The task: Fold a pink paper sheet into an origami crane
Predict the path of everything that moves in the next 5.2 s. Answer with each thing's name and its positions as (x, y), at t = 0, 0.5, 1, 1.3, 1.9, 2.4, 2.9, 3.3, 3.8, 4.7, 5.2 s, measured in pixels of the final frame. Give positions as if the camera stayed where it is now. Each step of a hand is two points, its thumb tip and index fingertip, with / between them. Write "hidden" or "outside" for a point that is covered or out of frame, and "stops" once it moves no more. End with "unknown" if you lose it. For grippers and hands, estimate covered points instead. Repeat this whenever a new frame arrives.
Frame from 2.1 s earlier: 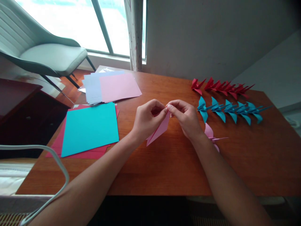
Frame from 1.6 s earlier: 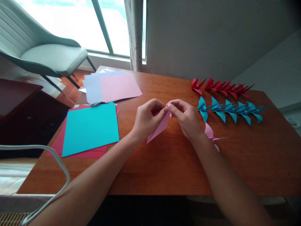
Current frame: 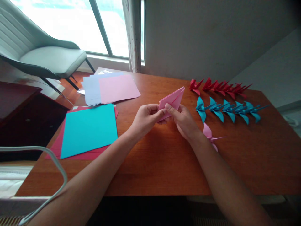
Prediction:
partly folded pink origami paper: (170, 104) (174, 109) (179, 108) (173, 108) (162, 142) (163, 143) stops
left hand: (172, 109)/(169, 116) (175, 117)/(170, 121) (172, 115)/(168, 121) (166, 110)/(164, 113) (154, 141)/(156, 138) (159, 153)/(164, 147) (162, 154)/(164, 150) (161, 154)/(165, 150) (160, 150)/(163, 149) (162, 147)/(163, 148) (162, 145)/(162, 148)
right hand: (166, 104)/(162, 109) (176, 97)/(167, 101) (191, 92)/(180, 95) (179, 97)/(177, 98) (169, 150)/(162, 146) (168, 151)/(164, 145) (172, 154)/(168, 150) (173, 152)/(169, 150) (171, 150)/(168, 150) (172, 147)/(170, 150) (171, 146)/(170, 150)

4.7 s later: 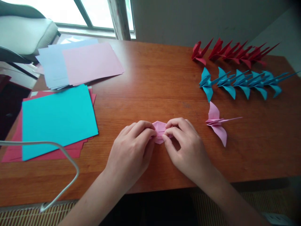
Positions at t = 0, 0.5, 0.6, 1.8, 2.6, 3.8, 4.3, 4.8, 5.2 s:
left hand: (154, 137)/(156, 138) (154, 135)/(155, 138) (154, 134)/(155, 137) (156, 135)/(155, 137) (156, 135)/(156, 136) (147, 138)/(157, 132) (170, 177)/(159, 140) (167, 173)/(158, 140) (158, 160)/(151, 131)
right hand: (167, 135)/(165, 140) (166, 134)/(165, 140) (166, 134)/(166, 140) (166, 132)/(165, 139) (170, 135)/(163, 135) (165, 133)/(161, 135) (166, 133)/(162, 134) (166, 133)/(160, 128) (166, 144)/(161, 131)

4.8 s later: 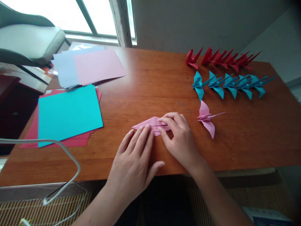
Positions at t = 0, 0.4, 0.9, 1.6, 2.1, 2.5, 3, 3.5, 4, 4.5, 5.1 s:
partly folded pink origami paper: (155, 126) (154, 124) (149, 123) (151, 126) stops
left hand: (162, 160)/(155, 132) (154, 149)/(149, 125) (147, 135)/(152, 120) (142, 140)/(149, 132) (144, 136)/(149, 132) (145, 134)/(149, 132) (145, 132)/(149, 131) (148, 130)/(149, 131) stops
right hand: (162, 126)/(157, 122) (162, 136)/(158, 125) (154, 149)/(146, 141) (164, 138)/(158, 129) (160, 135)/(156, 133) (158, 133)/(154, 132) (158, 132)/(155, 133) (156, 130)/(155, 133) (157, 128)/(156, 131) stops

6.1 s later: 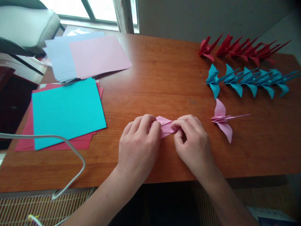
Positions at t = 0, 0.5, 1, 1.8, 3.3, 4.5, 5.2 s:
left hand: (156, 129)/(157, 130) (158, 129)/(157, 130) (155, 130)/(156, 131) (152, 127)/(152, 131) (148, 127)/(144, 132) (153, 129)/(153, 129) (152, 129)/(153, 127)
right hand: (182, 131)/(172, 130) (171, 138)/(161, 128) (172, 138)/(161, 128) (172, 138)/(161, 128) (171, 136)/(162, 127) (171, 138)/(161, 130) (171, 139)/(161, 131)

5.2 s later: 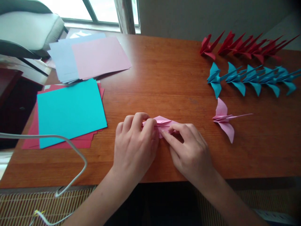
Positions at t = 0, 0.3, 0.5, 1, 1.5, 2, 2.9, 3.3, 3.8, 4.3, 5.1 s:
partly folded pink origami paper: (159, 127) (159, 126) (160, 127) (157, 126) (156, 125) (158, 126) (166, 135) (164, 134) (165, 134) (163, 132) (163, 130)
left hand: (152, 129)/(153, 127) (142, 128)/(145, 125) (139, 131)/(145, 129) (159, 157)/(157, 133) (166, 164)/(154, 132) (159, 152)/(154, 128) (152, 134)/(157, 129) (155, 130)/(157, 128) (157, 148)/(166, 141) (159, 146)/(163, 137) (157, 140)/(161, 136)
right hand: (171, 139)/(160, 131) (173, 140)/(162, 130) (181, 136)/(169, 126) (167, 141)/(161, 125) (158, 154)/(162, 126) (170, 146)/(170, 128) (182, 129)/(175, 130) (177, 127)/(172, 127) (173, 126)/(169, 122) (169, 144)/(165, 137) (169, 140)/(167, 139)

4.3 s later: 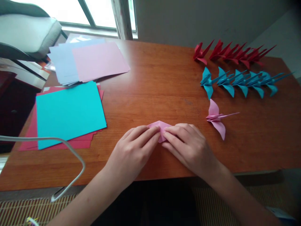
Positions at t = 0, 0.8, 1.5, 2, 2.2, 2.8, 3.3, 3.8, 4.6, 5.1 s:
left hand: (157, 144)/(161, 136) (155, 139)/(159, 135) (157, 134)/(158, 135) (155, 132)/(156, 135) (156, 132)/(156, 134) (156, 131)/(157, 133) (157, 132)/(157, 133) (157, 132)/(157, 133) (158, 133)/(158, 134) (152, 133)/(156, 132)
right hand: (166, 143)/(163, 136) (166, 139)/(164, 138) (166, 134)/(168, 137) stops

